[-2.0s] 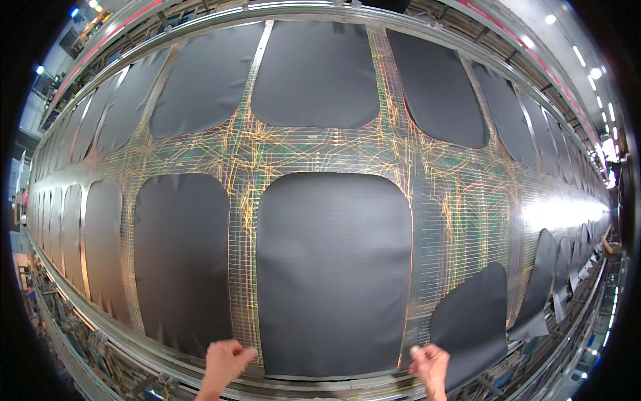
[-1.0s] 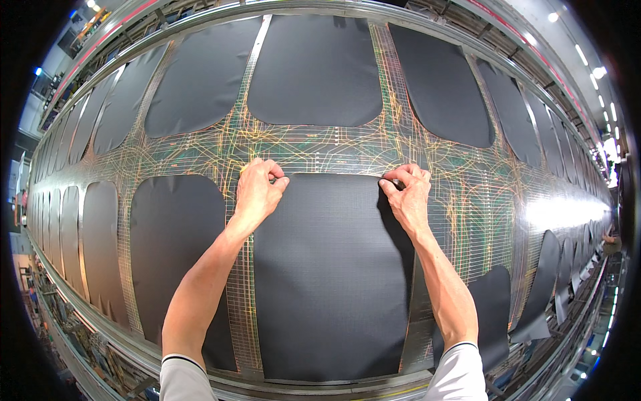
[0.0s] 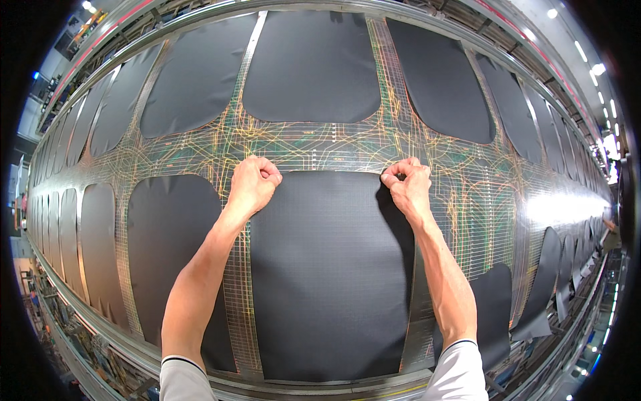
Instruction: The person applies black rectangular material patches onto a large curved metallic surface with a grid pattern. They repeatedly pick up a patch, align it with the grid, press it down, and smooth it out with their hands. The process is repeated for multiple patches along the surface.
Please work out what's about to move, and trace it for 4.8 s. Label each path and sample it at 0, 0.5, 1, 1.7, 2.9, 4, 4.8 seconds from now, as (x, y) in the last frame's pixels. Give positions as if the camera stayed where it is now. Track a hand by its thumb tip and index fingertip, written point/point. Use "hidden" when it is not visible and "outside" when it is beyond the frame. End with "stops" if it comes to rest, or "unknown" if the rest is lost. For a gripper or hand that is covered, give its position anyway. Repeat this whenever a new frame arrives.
left hand: (278, 179)/(275, 179) (278, 178)/(275, 179) (264, 180)/(262, 168) (325, 216)/(311, 179) (312, 225)/(307, 196) (261, 350)/(247, 335) (268, 348)/(274, 351)
right hand: (385, 178)/(387, 180) (385, 177)/(388, 180) (316, 273)/(301, 241) (347, 225)/(351, 193) (321, 208)/(347, 180) (406, 328)/(417, 313) (390, 352)/(390, 364)

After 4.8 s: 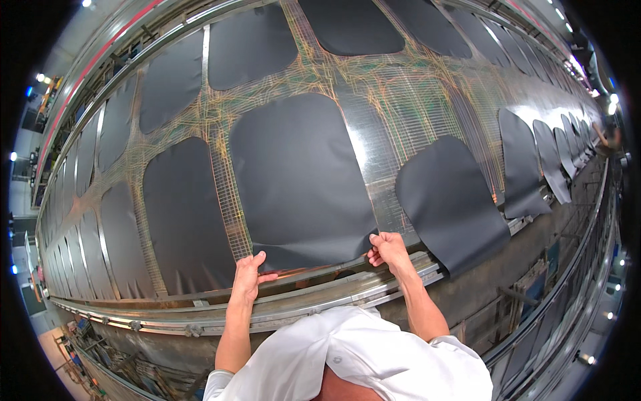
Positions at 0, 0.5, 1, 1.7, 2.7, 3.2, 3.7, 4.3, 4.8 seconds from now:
black patch with rounded corners: (301, 182) (283, 121) outside (297, 162) (296, 179) (296, 179) (299, 186) stops
left hand: (261, 251)/(269, 256) (174, 115)/(182, 119) unknown
right hand: (370, 235)/(374, 247) (392, 75)/(405, 101) unknown

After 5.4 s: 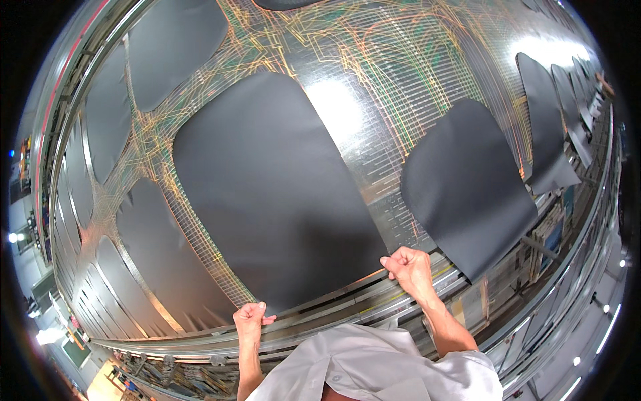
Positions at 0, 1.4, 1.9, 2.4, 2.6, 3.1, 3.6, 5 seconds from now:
black patch with rounded corners: (274, 192) (295, 186) (297, 187) (298, 188) (297, 189) (264, 191) (269, 189) (273, 188)
left hand: (262, 302)/(264, 308) (275, 303)/(279, 309) (277, 305)/(279, 311) (279, 306)/(281, 311) (278, 306)/(280, 313) (174, 183)/(170, 176) (187, 140)/(184, 143) (189, 138)/(185, 143)
right hand: (384, 259)/(391, 268) (397, 257)/(404, 262) (392, 262)/(399, 268) (394, 263)/(400, 268) (394, 264)/(399, 268) (314, 101)/(310, 84) (266, 80)/(269, 76) (273, 75)/(277, 76)

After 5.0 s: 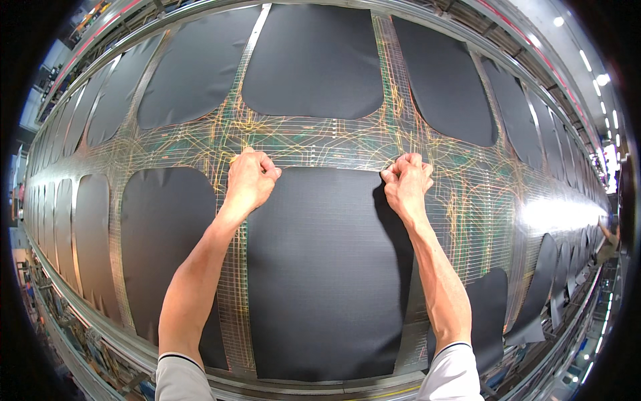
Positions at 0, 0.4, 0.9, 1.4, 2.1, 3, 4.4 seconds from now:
black patch with rounded corners: (329, 273) (329, 271) (330, 273) (330, 278) (324, 286) (339, 284) (336, 287)
left hand: (276, 171)/(268, 173) (276, 171)/(268, 173) (263, 162)/(255, 150) (329, 272)/(331, 235) (328, 256)/(332, 218) (334, 285)/(333, 254) (331, 328)/(335, 300)
right hand: (387, 176)/(391, 179) (386, 174)/(391, 178) (320, 278)/(305, 249) (333, 225)/(331, 194) (331, 237)/(342, 208) (364, 235)/(398, 219) (326, 367)/(331, 370)

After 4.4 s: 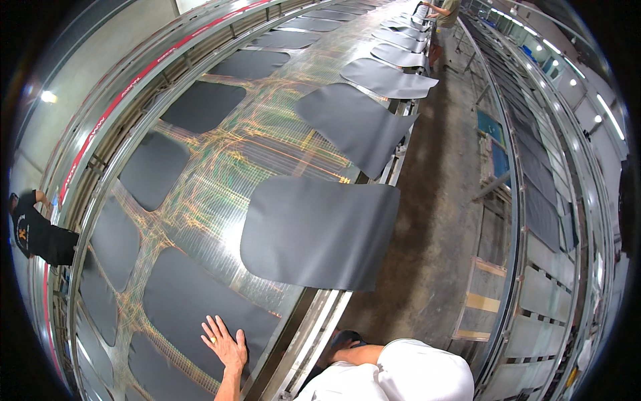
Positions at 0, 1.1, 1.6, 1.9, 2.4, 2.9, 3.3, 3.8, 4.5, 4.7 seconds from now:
black patch with rounded corners: (319, 234) (319, 234) (319, 234) (319, 234) (315, 234) (320, 221) (300, 206) (232, 180) (214, 166) (241, 197)
left hand: (239, 333)/(215, 318) (238, 340)/(217, 331) (225, 349)/(202, 352) (256, 362)/(260, 363) (365, 298)/(358, 292) (323, 262)/(329, 274) (253, 256)/(263, 271) (156, 277)/(160, 270) (174, 205)/(172, 204) (227, 250)/(230, 262)
right hand: (329, 352)/(344, 349) (260, 345)/(246, 329) (256, 339)/(241, 318) (289, 263)/(282, 249) (388, 192)/(392, 184) (374, 152)/(386, 149) (318, 118)/(333, 111) (258, 52)/(266, 54) (269, 105)/(273, 100) (298, 164)/(292, 155)

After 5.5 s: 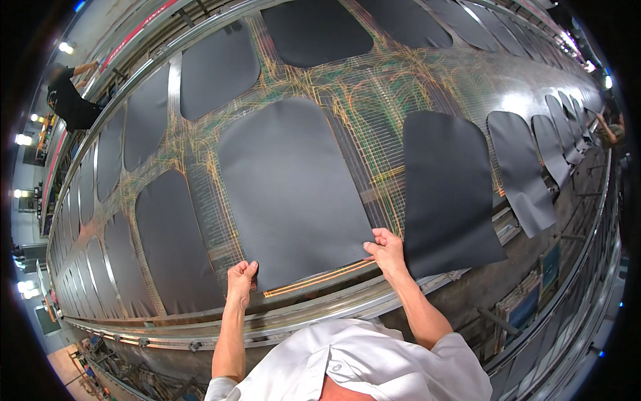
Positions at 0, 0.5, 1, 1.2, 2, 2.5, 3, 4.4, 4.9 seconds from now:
left hand: (256, 261)/(250, 273) (257, 267)/(253, 280) (260, 272)/(257, 283) (262, 276)/(260, 287) (268, 284)/(267, 292) (272, 289)/(267, 295) stops
right hand: (364, 243)/(367, 233) (370, 247)/(371, 250) (372, 249)/(375, 253) (373, 250)/(377, 254) (380, 257)/(386, 260) (384, 258)/(391, 261) stops

